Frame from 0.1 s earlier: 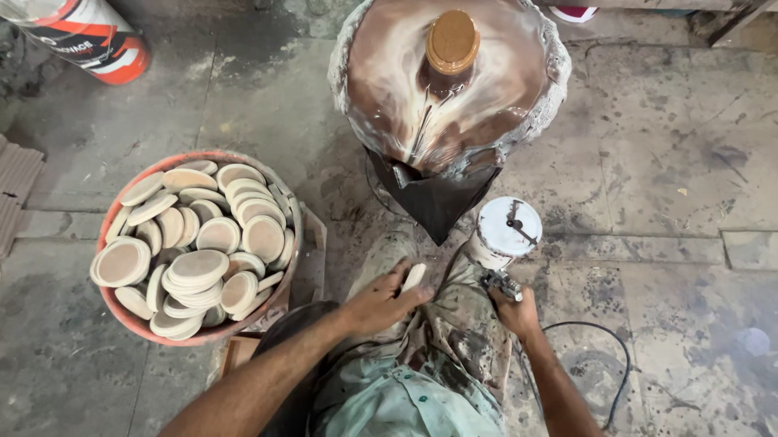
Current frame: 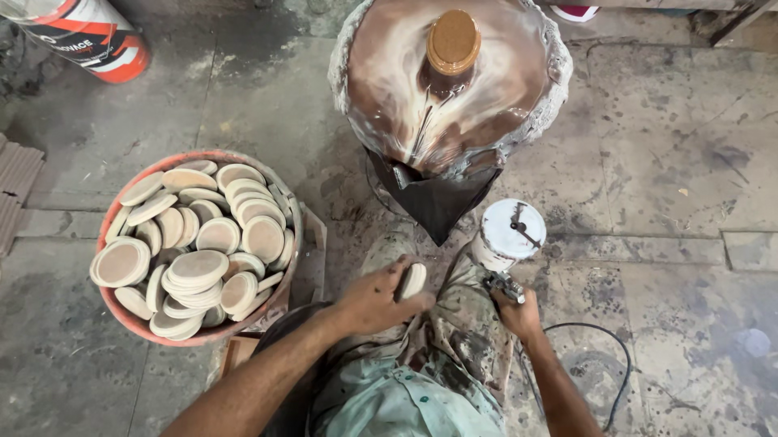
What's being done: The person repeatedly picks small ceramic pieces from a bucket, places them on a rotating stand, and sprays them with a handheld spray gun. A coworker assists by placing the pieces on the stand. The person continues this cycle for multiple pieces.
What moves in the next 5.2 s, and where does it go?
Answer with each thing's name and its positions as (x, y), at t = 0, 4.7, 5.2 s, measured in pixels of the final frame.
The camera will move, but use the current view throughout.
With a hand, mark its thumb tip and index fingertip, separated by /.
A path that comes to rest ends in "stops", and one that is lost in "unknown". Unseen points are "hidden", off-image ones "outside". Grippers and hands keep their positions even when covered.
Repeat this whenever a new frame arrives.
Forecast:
small round ceramic disc: (412, 282) (459, 270) (481, 245)
left hand: (426, 301)/(407, 259) (456, 259)/(487, 245) (457, 268)/(473, 235)
right hand: (495, 291)/(496, 289) (448, 279)/(448, 282) unknown

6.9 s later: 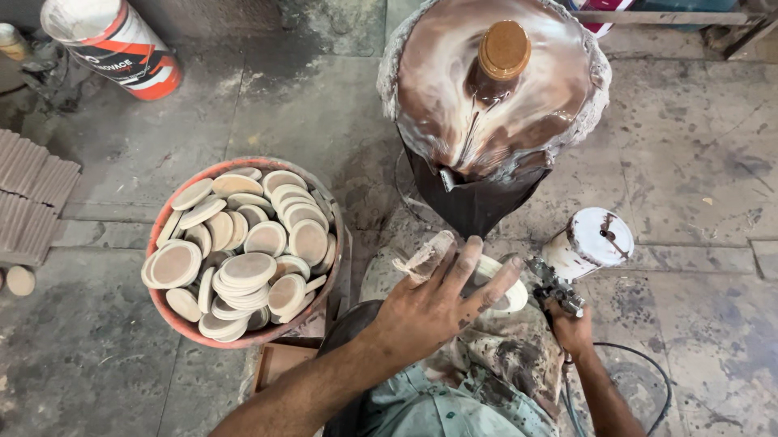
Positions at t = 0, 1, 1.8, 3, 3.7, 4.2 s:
spray gun with white cup: (571, 262) (570, 264) (556, 272) (565, 271) stops
small round ceramic disc: (501, 285) (501, 308) (299, 250) (497, 324) (463, 266) (473, 285)
left hand: (466, 290)/(518, 265) (486, 330)/(518, 290) (238, 274)/(302, 200) (496, 359)/(501, 287) (479, 316)/(454, 223) (483, 334)/(466, 244)

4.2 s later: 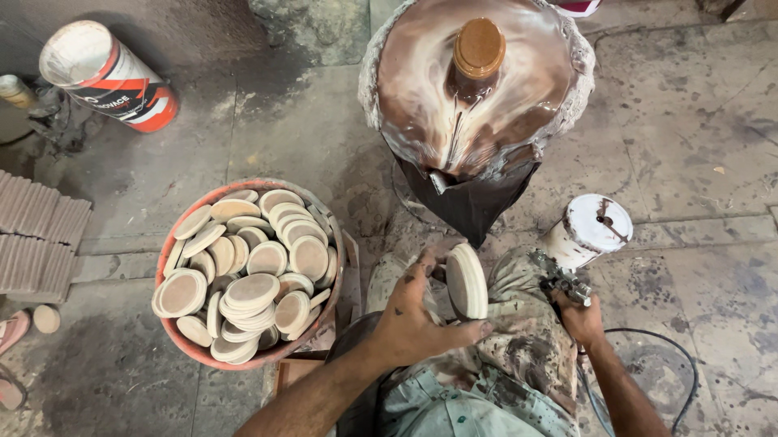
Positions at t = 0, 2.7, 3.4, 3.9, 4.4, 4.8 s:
spray gun with white cup: (574, 252) hidden (574, 248) (568, 253) (548, 254) (559, 259)
small round ceramic disc: (467, 283) (503, 239) (460, 266) (456, 290) (451, 304) (446, 328)
left hand: (481, 331)/(457, 242) (509, 293)/(484, 207) (475, 315)/(447, 230) (468, 325)/(438, 248) (440, 319)/(435, 265) (439, 326)/(444, 276)
right hand: (552, 286)/(549, 283) (510, 257)/(511, 260) (552, 281)/(547, 277) (549, 285)/(549, 291) (537, 283)/(536, 281) (545, 288)/(546, 285)

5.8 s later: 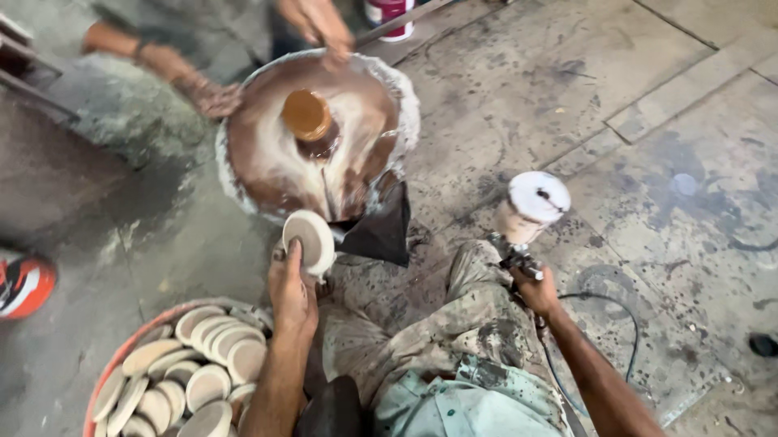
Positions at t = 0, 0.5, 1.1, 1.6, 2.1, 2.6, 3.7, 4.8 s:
spray gun with white cup: (523, 228) (550, 206) (547, 214) (552, 220) (560, 225) (595, 186) (555, 120) (487, 87)
round paint-coated turntable: (316, 140) (316, 140) (316, 140) (316, 140) (315, 138) (313, 142) (319, 134) (296, 139)
small round ceramic disc: (309, 242) (286, 197) (290, 160) (310, 118) (271, 114) stops
left hand: (296, 243)/(299, 232) (284, 214)/(266, 195) (287, 175)/(265, 164) (307, 131)/(290, 126) (254, 129)/(230, 126) (250, 184)/(234, 176) (384, 244)/(367, 210) (318, 241)/(277, 206)
right hand: (508, 265)/(511, 276) (524, 250)/(523, 251) (543, 254)/(535, 259) (552, 257)/(543, 274) (562, 266)/(555, 274) (587, 229)/(568, 233) (565, 165)/(534, 177) (496, 126)/(495, 148)

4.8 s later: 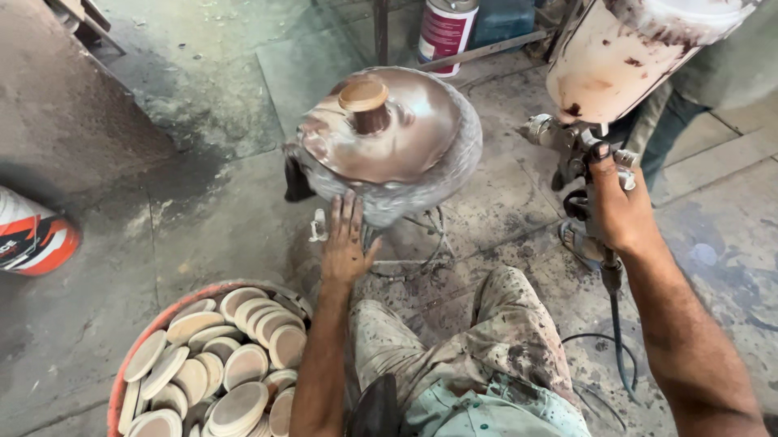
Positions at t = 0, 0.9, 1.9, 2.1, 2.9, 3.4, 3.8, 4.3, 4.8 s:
spray gun with white cup: (596, 115) (573, 99) (574, 249) (567, 275) (561, 286) (553, 294) stops
small round ceramic disc: hidden hidden hidden hidden (276, 248) (296, 83) (280, 97) (289, 96) (300, 102)
left hand: (385, 237)/(357, 196) (453, 248)/(446, 207) (292, 338)/(274, 330) (303, 345)/(273, 339) (268, 247)/(262, 243) (296, 99)/(276, 87) (276, 113)/(262, 101) (289, 113)/(266, 97) (296, 114)/(274, 99)
right hand: (600, 151)/(589, 172) (584, 137)/(560, 158) (572, 277)/(572, 293) (569, 307)/(564, 319) (563, 317)/(566, 327) (555, 320)/(553, 328) (550, 320)/(545, 341) stops

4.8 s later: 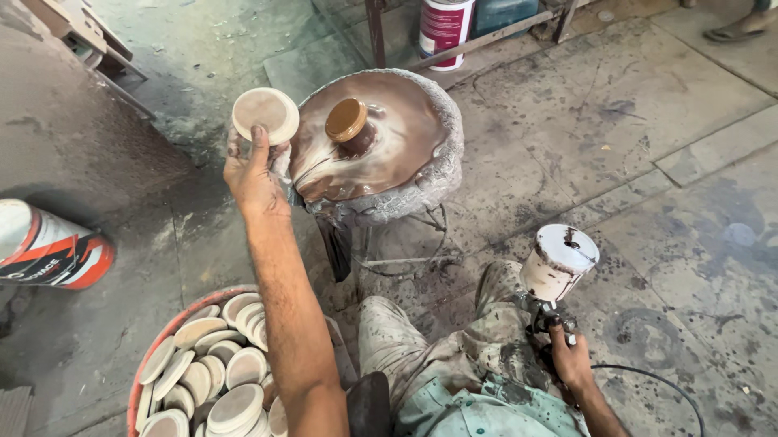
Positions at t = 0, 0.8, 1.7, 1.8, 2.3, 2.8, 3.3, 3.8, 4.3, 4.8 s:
spray gun with white cup: (548, 286) (543, 289) (553, 285) (554, 285) (553, 286) (554, 286) (555, 287) (554, 288) (556, 290) (607, 210)
small round ceramic disc: (265, 117) (294, 121) (280, 131) (282, 132) (281, 145) (290, 155) (300, 154) (323, 143) (348, 119) (352, 122)
left hand: (260, 129)/(242, 115) (287, 136)/(273, 125) (278, 145)/(261, 143) (278, 147)/(258, 146) (279, 157)/(262, 157) (284, 167)/(269, 165) (292, 166)/(278, 164) (311, 157)/(300, 153) (339, 129)/(323, 134) (379, 222)/(350, 194)
right hand: (551, 316)/(547, 335) (548, 317)/(547, 336) (552, 317)/(548, 335) (552, 316)/(548, 332) (554, 317)/(551, 328) (556, 317)/(547, 329) (556, 317)/(560, 327) (556, 320)/(555, 329) (559, 324)/(553, 336) (614, 252)/(577, 255)

